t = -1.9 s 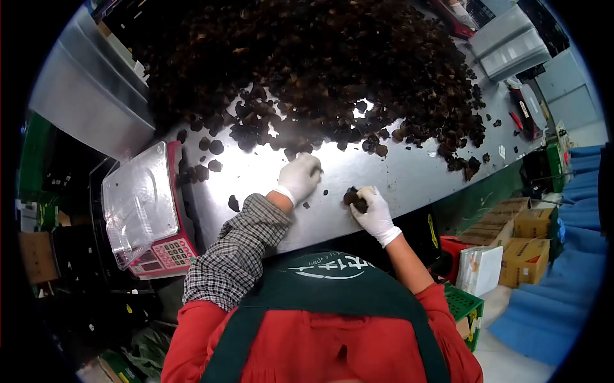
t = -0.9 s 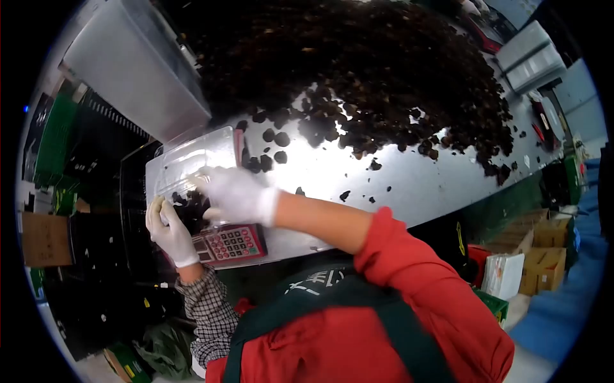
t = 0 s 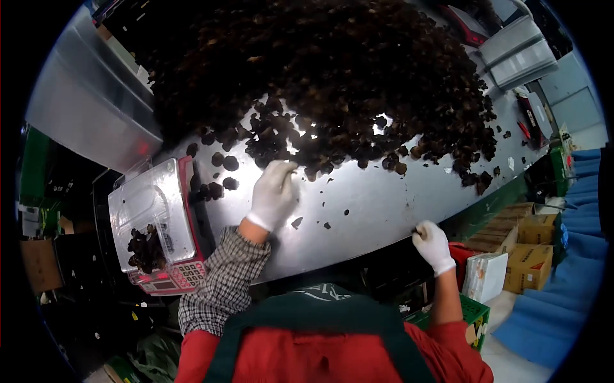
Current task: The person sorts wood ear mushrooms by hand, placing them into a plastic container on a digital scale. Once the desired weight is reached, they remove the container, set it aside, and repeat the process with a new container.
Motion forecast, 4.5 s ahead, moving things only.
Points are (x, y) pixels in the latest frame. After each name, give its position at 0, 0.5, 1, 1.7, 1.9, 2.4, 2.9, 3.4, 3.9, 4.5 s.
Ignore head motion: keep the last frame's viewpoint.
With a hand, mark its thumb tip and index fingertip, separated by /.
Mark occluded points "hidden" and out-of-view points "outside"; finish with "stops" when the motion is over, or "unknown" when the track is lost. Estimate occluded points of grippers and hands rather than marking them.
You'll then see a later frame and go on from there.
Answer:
heap of wood ear mushrooms: hidden hidden hidden hidden hidden (240, 210) (240, 210) (247, 202) (262, 207) (268, 220)
left hand: (289, 175)/(293, 168) (284, 173)/(286, 169) (278, 192)/(248, 167) (259, 216)/(224, 203) (256, 222)/(211, 210) unknown
right hand: (414, 235)/(418, 231) (330, 144)/(338, 114) (292, 150)/(294, 126) (234, 194)/(222, 180) (239, 186)/(230, 169) (210, 172)/(199, 159) (203, 191)/(201, 183) (250, 178)/(245, 159) (294, 191)/(292, 167) (281, 232)/(261, 201)

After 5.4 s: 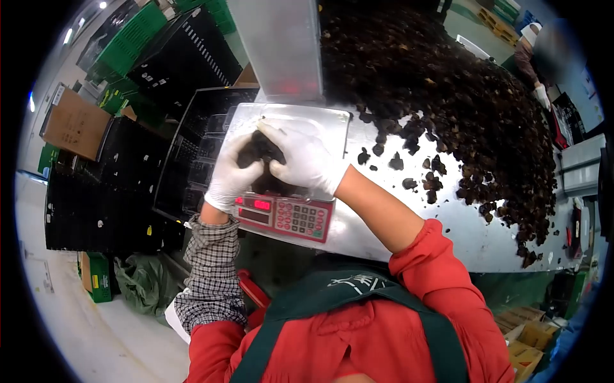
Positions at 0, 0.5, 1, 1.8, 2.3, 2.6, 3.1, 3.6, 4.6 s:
heap of wood ear mushrooms: (260, 152) (275, 165) stops
few wood ear mushroom pieces: hidden hidden hidden (386, 155) (370, 142) (313, 139) (297, 150) hidden hidden
left hand: (261, 162)/(263, 134) (264, 162)/(257, 127) (182, 145)/(182, 132) (262, 113)/(264, 102) (263, 106)/(266, 101) (264, 148)/(266, 137) (286, 152)/(293, 140) (198, 134)/(199, 124) (208, 167)/(225, 164)
right hand: (274, 162)/(265, 125) (301, 141)/(305, 121) (366, 133)/(373, 119) (390, 160)/(392, 149) (366, 145)/(366, 137) (307, 145)/(301, 131) (307, 155)/(299, 138) (348, 135)/(342, 118) (322, 94)/(309, 105)

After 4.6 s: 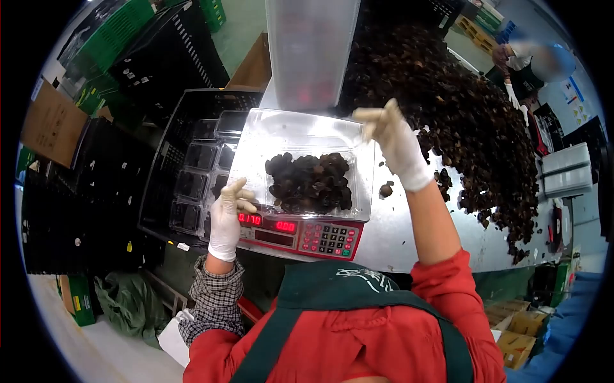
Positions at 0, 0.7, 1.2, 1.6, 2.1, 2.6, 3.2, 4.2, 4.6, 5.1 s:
clear plastic clamshell container: (312, 174) (310, 186) (164, 148) hidden hidden hidden hidden hidden hidden hidden
clear plastic clamshell container: hidden hidden hidden hidden hidden hidden (300, 85) (314, 169) stops
handful of wood ear mushrooms: hidden hidden hidden hidden hidden hidden (424, 172) (427, 181) (422, 182) (407, 149)
handful of wood ear mushrooms: hidden hidden hidden hidden hidden hidden (452, 194) (447, 197) (444, 196) (447, 174)
left hand: (230, 186)/(245, 181) (266, 223)/(262, 221) (169, 164)/(170, 156) (215, 152)/(218, 161) outside outside (303, 151)/(293, 148) (433, 202)/(431, 169) (426, 196)/(430, 174) (413, 143)/(410, 141)
right hand: (383, 113)/(358, 121) (355, 208)/(360, 206) (323, 199)/(320, 166) (460, 247)/(457, 245) (422, 254)/(423, 259) (424, 256)/(424, 259) (457, 200)/(464, 189) (443, 201)/(451, 184) (444, 207)/(445, 190) (449, 179)/(448, 168)

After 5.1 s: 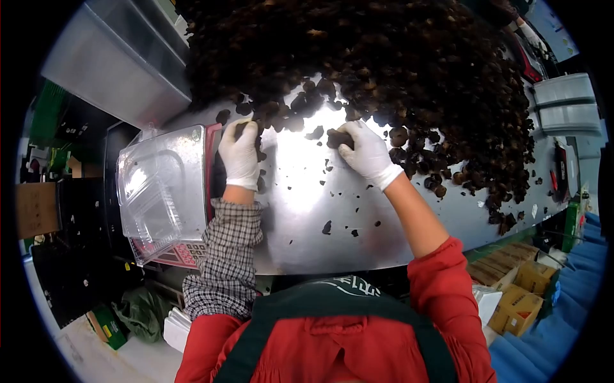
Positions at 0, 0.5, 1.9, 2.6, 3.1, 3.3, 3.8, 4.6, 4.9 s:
handful of wood ear mushrooms: (246, 134) (119, 230) (151, 221) stops
handful of wood ear mushrooms: (339, 140) (286, 137) (269, 199) (225, 226) (135, 233) hidden hidden hidden hidden
left hand: (252, 122)/(252, 119) (105, 226)/(107, 215) (262, 190)/(276, 187) (208, 206)/(226, 205) (131, 231)/(128, 223) (252, 242)/(251, 224) (342, 243)/(339, 208) (272, 222)/(260, 188) (306, 230)/(297, 194)
right hand: (344, 146)/(339, 131) (283, 143)/(272, 129) (276, 204)/(274, 190) (228, 255)/(210, 205) (307, 187)/(305, 152) (318, 201)/(318, 163) (351, 236)/(348, 201) (274, 266)/(279, 236) (369, 261)/(394, 246)

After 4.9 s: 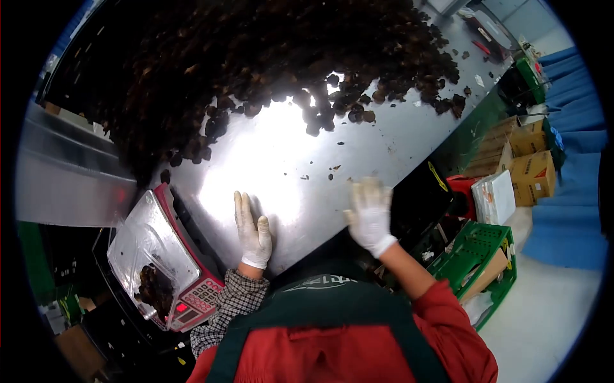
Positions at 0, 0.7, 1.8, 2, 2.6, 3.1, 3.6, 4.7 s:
heap of wood ear mushrooms: hidden hidden hidden hidden hidden hidden (245, 167) (264, 195)
left hand: (265, 216)/(244, 195) (266, 209)/(240, 189) (269, 207)/(243, 189) (262, 199)/(232, 183) (203, 121)/(188, 120) (197, 120)/(180, 118) (241, 178)/(214, 162) (272, 219)/(235, 198)
right hand: (347, 212)/(357, 185) (382, 184)/(402, 162) (363, 134)/(372, 107) (308, 110)/(321, 86) (246, 93)/(247, 74) (235, 81)/(234, 63) (233, 116)/(223, 98) (280, 206)/(261, 187)

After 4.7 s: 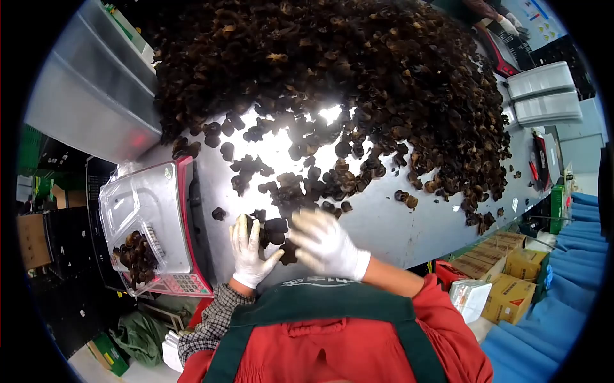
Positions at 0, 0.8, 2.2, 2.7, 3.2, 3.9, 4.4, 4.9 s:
left hand: (281, 252)/(258, 220) (259, 241)/(222, 211) (270, 271)/(234, 239) (269, 269)/(240, 239) (268, 270)/(243, 240) (268, 268)/(245, 239) (265, 265)/(244, 237) (265, 264)/(246, 236)
right hand: (298, 255)/(291, 233) (236, 223)/(231, 196) (314, 285)/(324, 256) (315, 285)/(336, 262) (350, 280)/(373, 261) (403, 259)/(423, 245) (376, 234)/(394, 211) (419, 214)/(440, 201)

